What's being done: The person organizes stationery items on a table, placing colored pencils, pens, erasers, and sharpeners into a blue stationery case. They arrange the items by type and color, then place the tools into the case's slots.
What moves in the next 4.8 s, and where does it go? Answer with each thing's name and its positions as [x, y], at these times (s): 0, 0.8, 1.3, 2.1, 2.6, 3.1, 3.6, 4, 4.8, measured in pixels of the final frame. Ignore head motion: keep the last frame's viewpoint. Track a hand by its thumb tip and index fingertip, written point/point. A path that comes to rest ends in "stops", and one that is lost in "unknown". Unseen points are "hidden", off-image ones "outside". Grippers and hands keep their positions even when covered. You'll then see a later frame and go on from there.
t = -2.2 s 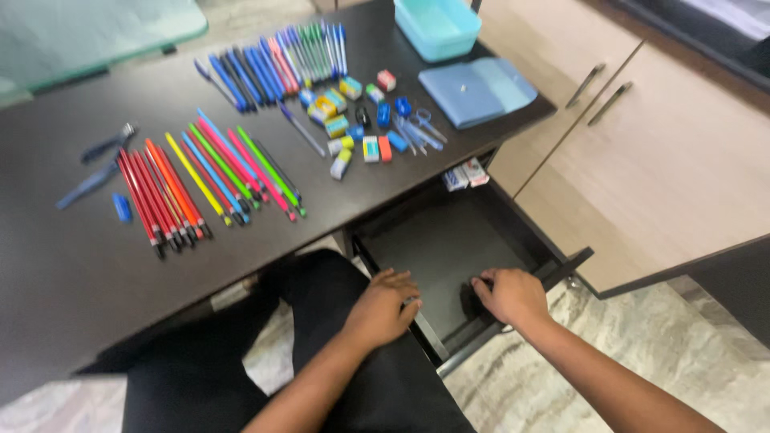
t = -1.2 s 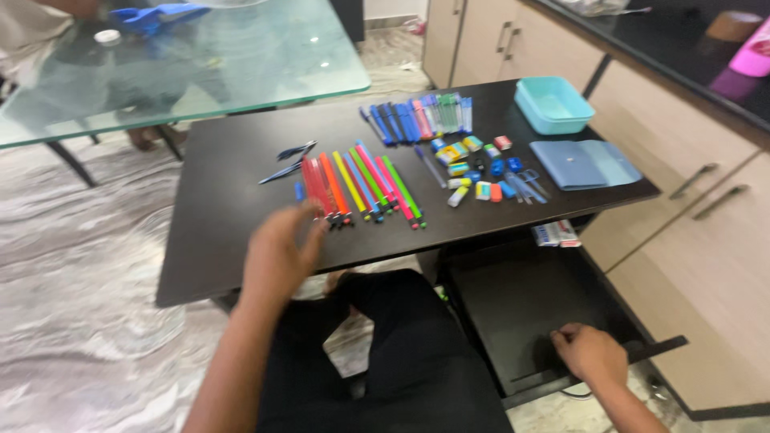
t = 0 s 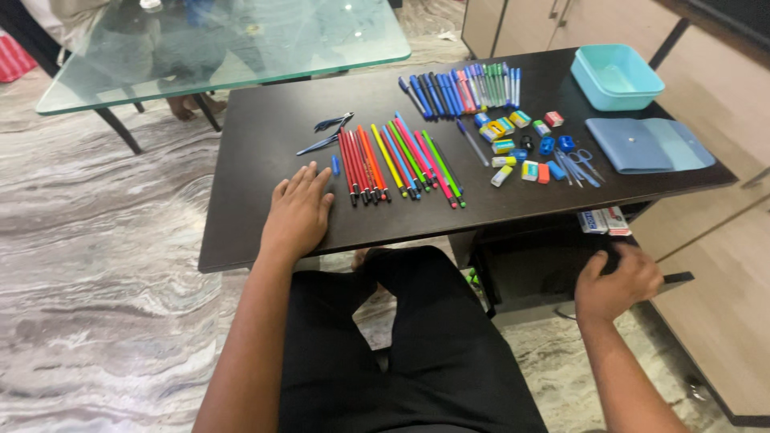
dark desk drawer: [568, 274] [560, 246] [555, 241] [544, 243] stops
blue pen cap: [336, 165] [336, 165] [336, 165] [331, 160] [321, 154] [313, 148] [294, 144] [299, 145] [300, 149]
clear ballpoint pen: hidden hidden hidden hidden [426, 149] [366, 137] [343, 139] [348, 141] [341, 154]
left hand: [329, 197]/[324, 168] [329, 198]/[324, 172] [336, 193]/[326, 158] [330, 169]/[330, 158] [323, 161]/[325, 142] [318, 151]/[317, 139] [292, 141]/[295, 138] [299, 142]/[301, 140] [304, 148]/[306, 144]
right hand: [601, 256]/[620, 247] [521, 252]/[564, 253] [516, 239]/[553, 240] [452, 176]/[454, 172] [445, 184]/[458, 180] [383, 156]/[388, 150] [374, 149]/[376, 142] [382, 146]/[382, 139] [363, 168]/[365, 159]

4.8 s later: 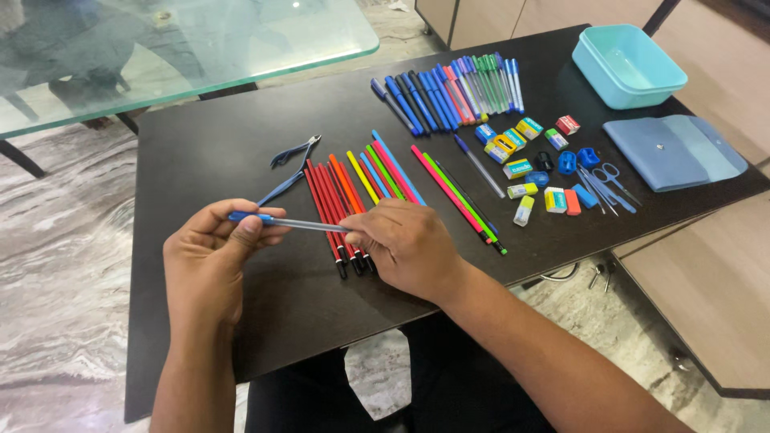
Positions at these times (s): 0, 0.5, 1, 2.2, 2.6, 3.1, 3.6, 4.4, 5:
blue pen cap: [251, 218] [264, 211] outside [521, 67] [512, 67] stops
clear ballpoint pen: [313, 225] [312, 225] [515, 43] [524, 84] [518, 88] stops
blue-handled nail nippers: [298, 152] [298, 152] [298, 152] [298, 152] [308, 152] [301, 140] [287, 147] stops
left hand: [257, 213]/[259, 204] [264, 216]/[256, 177] [279, 218]/[277, 195] [296, 144]/[287, 120] [299, 178]/[289, 148] [292, 166]/[285, 155] [271, 175]/[271, 153] [259, 170]/[268, 157] [263, 170]/[268, 148]
right hand: [346, 237]/[347, 225] [354, 241]/[353, 228] [540, 85]/[535, 99] [528, 98]/[540, 95] [539, 91]/[548, 93] [603, 41]/[602, 56] [687, 222]/[679, 231] [639, 167]/[702, 155] [656, 178]/[705, 176]

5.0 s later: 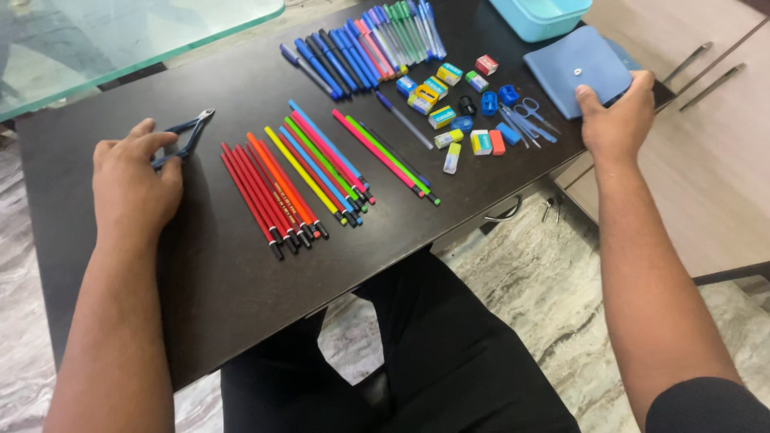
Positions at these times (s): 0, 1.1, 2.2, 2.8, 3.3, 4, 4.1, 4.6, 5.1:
blue-handled nail nippers: [190, 129] [174, 161] [174, 161] [184, 149] [101, 234] [124, 284] [109, 290] [70, 318] [42, 326]
blue folding tool case: [580, 71] [342, 151] [168, 319] [150, 322] [138, 319] [140, 331] [139, 330] [138, 334] [138, 336]
left hand: [173, 164]/[173, 139] outside/[62, 278] [165, 283]/[144, 290] [146, 315]/[147, 279] [136, 304]/[126, 290] [113, 325]/[131, 312] [112, 323]/[128, 313] [114, 320]/[120, 306] [123, 307]/[103, 291]
right hand: [579, 92]/[623, 79] [302, 251]/[316, 250] [211, 147]/[195, 140] [222, 147]/[219, 140] [149, 223]/[159, 212] [176, 257]/[152, 262] [170, 259]/[153, 261] [154, 294]/[141, 291] [160, 287]/[136, 278]

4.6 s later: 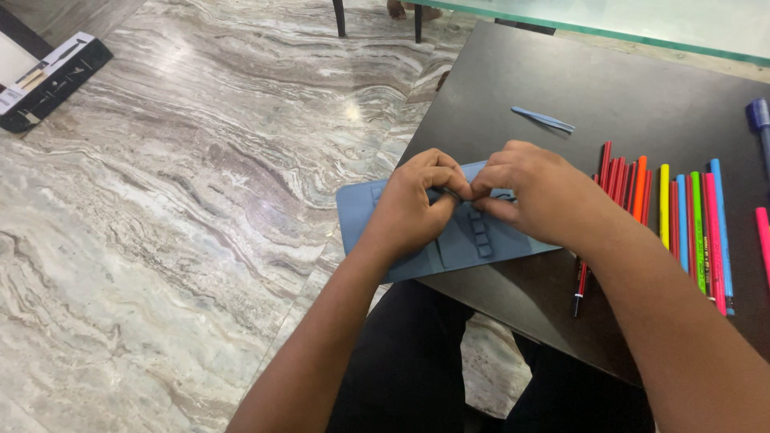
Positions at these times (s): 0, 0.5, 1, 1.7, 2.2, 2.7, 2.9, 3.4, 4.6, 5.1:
blue-handled nail nippers: [491, 195] [488, 190] [486, 188] [467, 170] stops
blue tweezers: [543, 119] [543, 119] [543, 119] [531, 138] [503, 168] [512, 165] [496, 178] [473, 189] [468, 187] [461, 188]
blue folding tool case: [450, 221] [451, 224] [448, 220] [450, 211] [449, 212] [440, 198] [438, 198] [436, 192] stops
left hand: [449, 199]/[463, 195] [465, 198]/[467, 177] [469, 205]/[469, 195] [470, 205]/[474, 195] [468, 205]/[473, 194] [447, 195]/[457, 179] [443, 192]/[454, 176] [451, 198]/[450, 182] [450, 196]/[450, 189] [450, 196]/[450, 189]
right hand: [482, 208]/[476, 197] [490, 207]/[481, 185] [494, 195]/[492, 172] [555, 150]/[551, 135] [536, 156]/[533, 149] [545, 159]/[545, 149] [534, 168]/[532, 156] [509, 190]/[507, 180] [498, 186]/[507, 181] [491, 190]/[501, 186]

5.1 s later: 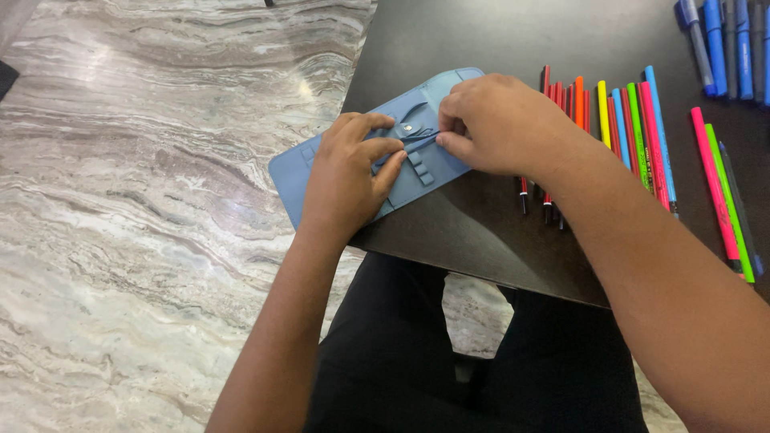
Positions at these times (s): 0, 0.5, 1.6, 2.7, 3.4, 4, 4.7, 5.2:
blue tweezers: [415, 144] [471, 46] stops
blue folding tool case: [381, 150] [390, 153] [419, 75] [421, 70] [435, 71] [433, 68] [433, 70] [420, 73]
red pencil with black end: [523, 185] [523, 185] outside [538, 65] [554, 108] [555, 129] [555, 177] [555, 177]
left hand: [401, 156]/[399, 149] [401, 155]/[397, 147] [438, 67]/[427, 61] [431, 65]/[421, 68] [438, 83]/[432, 46] [450, 102]/[439, 37] [450, 104]/[443, 40] [453, 110]/[441, 39]
right hand: [443, 141]/[453, 133] [502, 81]/[502, 71] [522, 59]/[527, 47] [505, 90]/[507, 49] [514, 90]/[521, 52] [545, 63]/[536, 51] [561, 70]/[536, 70] [554, 69]/[534, 66]

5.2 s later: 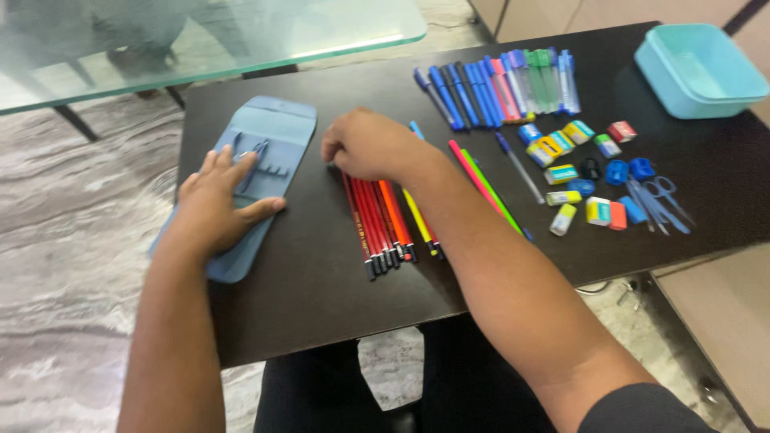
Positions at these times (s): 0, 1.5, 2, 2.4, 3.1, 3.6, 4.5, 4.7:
blue folding tool case: [241, 186] [267, 192] [239, 207] [243, 205] [245, 206] [247, 207] [242, 212] [241, 211]
small blue scissors: [665, 196] hidden hidden hidden [292, 110] [282, 127] hidden hidden
left hand: [281, 207]/[250, 154] [240, 174]/[240, 155] [262, 174]/[253, 161] [263, 174]/[255, 155] [252, 178]/[258, 165] [236, 182]/[255, 164] [230, 189]/[253, 168] [233, 190]/[254, 167]

